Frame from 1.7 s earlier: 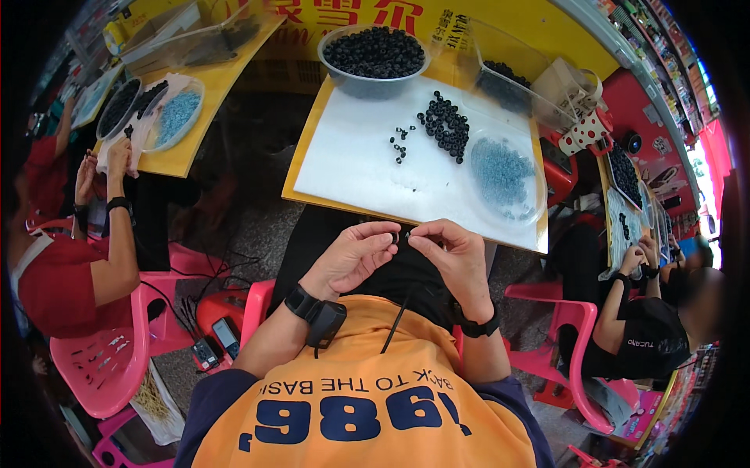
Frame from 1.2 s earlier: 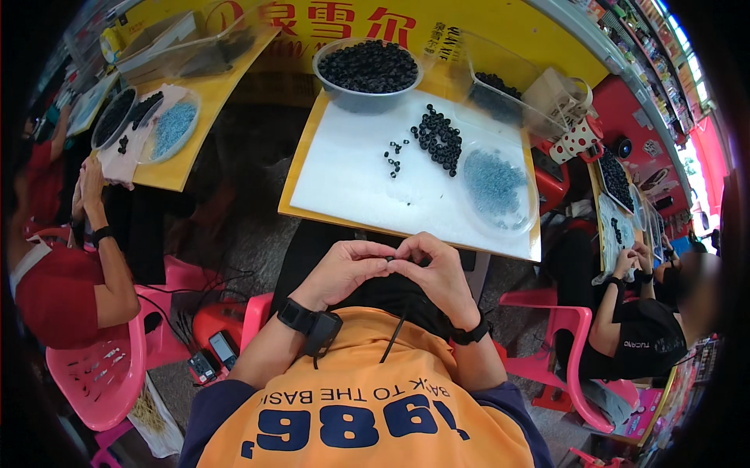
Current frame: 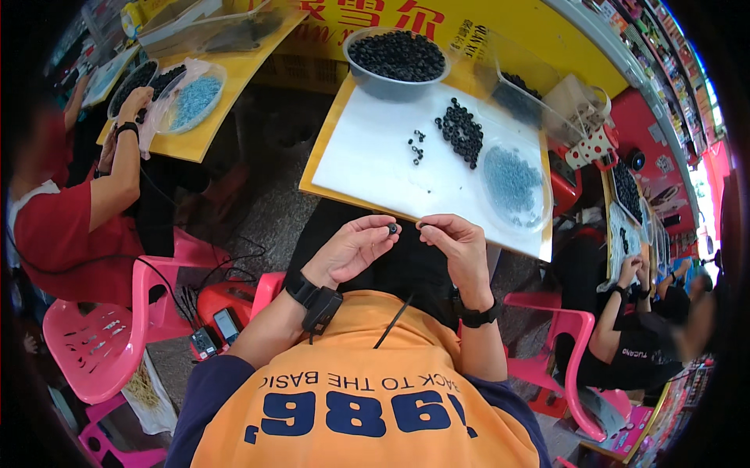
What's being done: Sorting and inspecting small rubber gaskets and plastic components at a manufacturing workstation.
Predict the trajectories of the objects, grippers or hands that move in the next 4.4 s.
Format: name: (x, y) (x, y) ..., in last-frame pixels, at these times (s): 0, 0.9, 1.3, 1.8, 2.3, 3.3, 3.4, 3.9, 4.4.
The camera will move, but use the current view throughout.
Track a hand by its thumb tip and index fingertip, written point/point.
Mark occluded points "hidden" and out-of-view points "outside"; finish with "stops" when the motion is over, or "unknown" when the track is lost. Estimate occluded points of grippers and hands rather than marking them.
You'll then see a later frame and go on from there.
black round plastic housing: (393, 228) (396, 240) (391, 261) hidden hidden hidden hidden hidden hidden
left hand: (381, 228)/(389, 218) (385, 239)/(393, 227) (384, 256)/(388, 234) (392, 223)/(403, 218) (373, 204)/(385, 204) (371, 215)/(379, 212) stops
right hand: (425, 227)/(422, 218) (397, 248)/(397, 244) (389, 271)/(386, 250) (501, 118)/(493, 105) (440, 126)/(438, 122) (511, 204)/(511, 199) (538, 209)/(539, 207) (530, 209)/(532, 206) (529, 213)/(531, 210)

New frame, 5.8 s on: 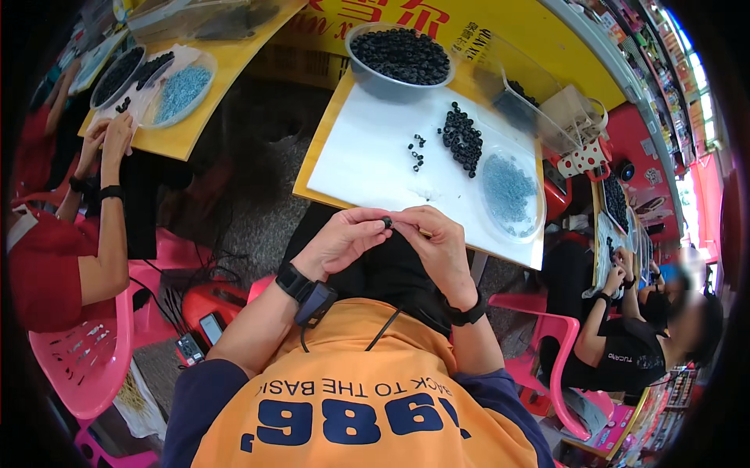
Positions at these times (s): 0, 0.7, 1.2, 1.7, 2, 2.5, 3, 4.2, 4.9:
black round plastic housing: (387, 221) (382, 216) (379, 212) (383, 211) (386, 212) (386, 213) (387, 230) (391, 230) (393, 244)
left hand: (376, 221)/(385, 212) (373, 214)/(380, 207) (370, 213)/(377, 205) (371, 211)/(377, 203) (377, 213)/(383, 206) (375, 213)/(383, 204) (381, 222)/(388, 220) (381, 223)/(387, 225) (384, 239)/(388, 241)
right hand: (400, 223)/(396, 212) (386, 225)/(386, 210) (441, 123)/(442, 121) (430, 150)/(427, 144) (402, 214)/(398, 204) (391, 223)/(395, 216) (387, 239)/(385, 215) (394, 236)/(396, 221) (389, 252)/(390, 232)

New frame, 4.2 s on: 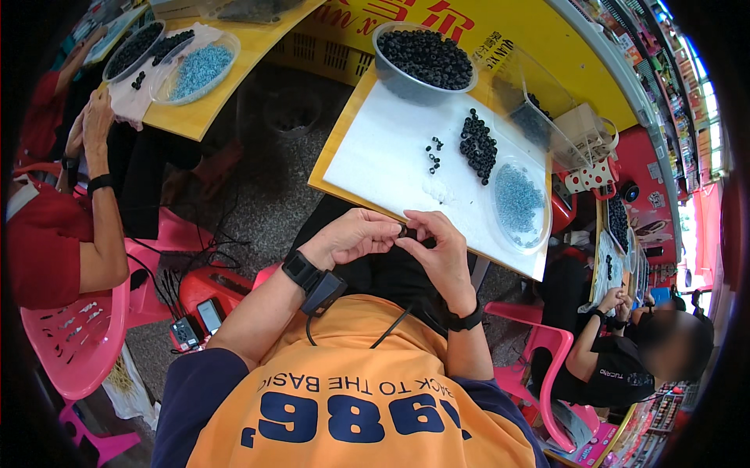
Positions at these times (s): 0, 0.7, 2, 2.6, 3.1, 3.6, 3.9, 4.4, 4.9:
black round plastic housing: hidden hidden hidden (455, 160) (395, 220) (397, 216) (402, 216) (429, 206) (431, 199)
left hand: (393, 223)/(399, 225) (395, 239)/(399, 241) (384, 210)/(401, 221) (386, 214)/(396, 216) (386, 214)/(393, 208) (385, 212)/(389, 205) (393, 210)/(395, 205) (425, 204)/(425, 200) (423, 196)/(425, 195)
right hand: (405, 237)/(409, 222) (399, 253)/(402, 233) (461, 155)/(465, 150) (454, 166)/(453, 155) (402, 225)/(404, 213) (408, 223)/(408, 214) (411, 221)/(411, 214) (430, 209)/(429, 207) (434, 200)/(432, 198)

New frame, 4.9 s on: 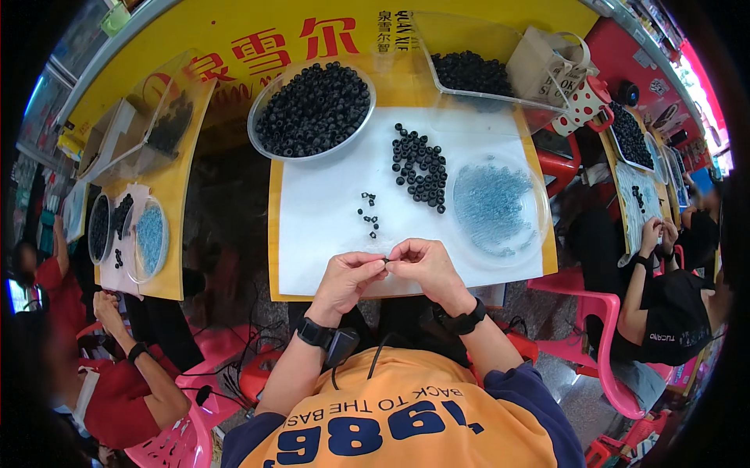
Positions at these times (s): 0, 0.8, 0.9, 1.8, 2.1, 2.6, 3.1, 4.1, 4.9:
black round plastic housing: (386, 260) (388, 257) (388, 258) (391, 278) (386, 270) hidden hidden (351, 258) (359, 263)
left hand: (377, 261)/(381, 255) (377, 257)/(381, 251) (378, 258)/(382, 252) (382, 266)/(388, 277) (376, 263)/(384, 271) (382, 267)/(391, 278) (373, 264)/(384, 280) (339, 251)/(356, 262) (352, 264)/(360, 251)
right hand: (387, 263)/(386, 258) (391, 260)/(390, 256) (392, 259)/(390, 257) (396, 282)/(397, 276) (401, 271)/(397, 270) (389, 270)/(399, 276) (386, 269)/(394, 276) (466, 257)/(467, 255) (528, 219)/(529, 210)

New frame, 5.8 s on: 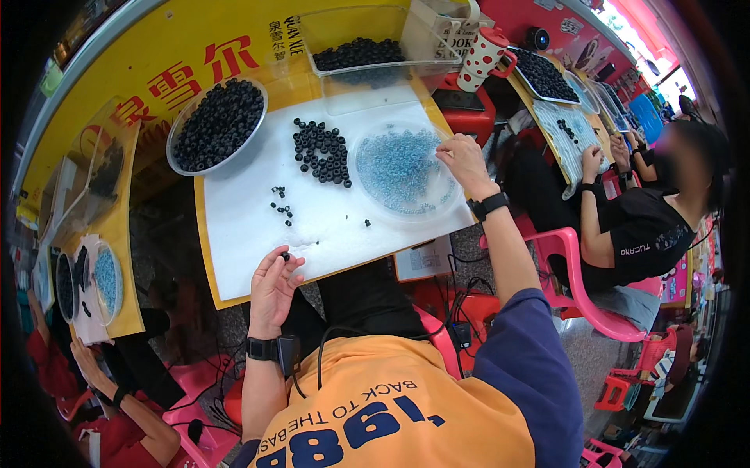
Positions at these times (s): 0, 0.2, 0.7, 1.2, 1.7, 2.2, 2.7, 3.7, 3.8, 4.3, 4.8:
black round plastic housing: (284, 257) (284, 258) (302, 257) (310, 278) (292, 269) (290, 270) (291, 262) (293, 268) (293, 272) (326, 311) hidden
small black plastic insert: (367, 222) (367, 222) (367, 222) (367, 222) (370, 225) (374, 227) (310, 252) (293, 271) (294, 276) hidden hidden
right hand: (440, 154)/(440, 150) (431, 154)/(432, 150) (314, 257)/(307, 248) (310, 282)/(305, 261) (371, 222)/(370, 216) (376, 229)/(375, 219) (320, 251)/(309, 242) (301, 272)/(298, 265) (303, 277)/(301, 270) (330, 323)/(310, 306) (324, 330)/(308, 321)

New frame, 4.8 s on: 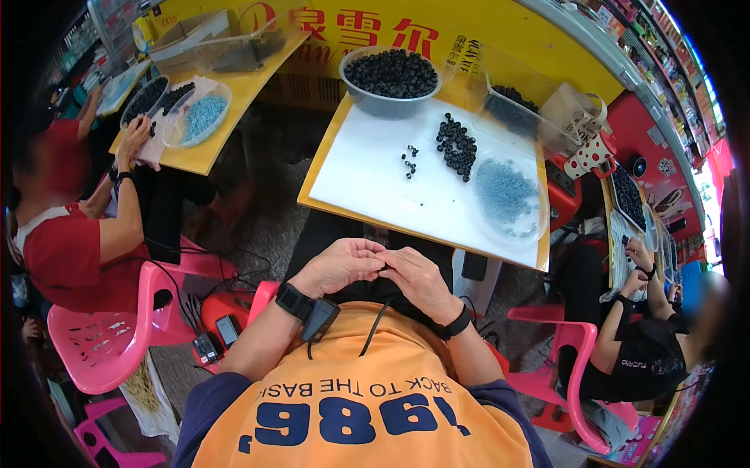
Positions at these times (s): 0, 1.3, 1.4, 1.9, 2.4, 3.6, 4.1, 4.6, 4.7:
black round plastic housing: hidden hidden hidden hidden (411, 240) hidden (391, 256) stops
left hand: (379, 259)/(384, 249) (362, 237)/(377, 239) (360, 235)/(374, 237) (368, 234)/(382, 235) (384, 232)/(390, 229) unknown
right hand: (385, 272)/(382, 254) (512, 111)/(513, 103) (490, 139)/(492, 137) (462, 178)/(460, 179) (408, 244)/(409, 222) (530, 210)/(531, 204) (534, 210)/(537, 206) stops

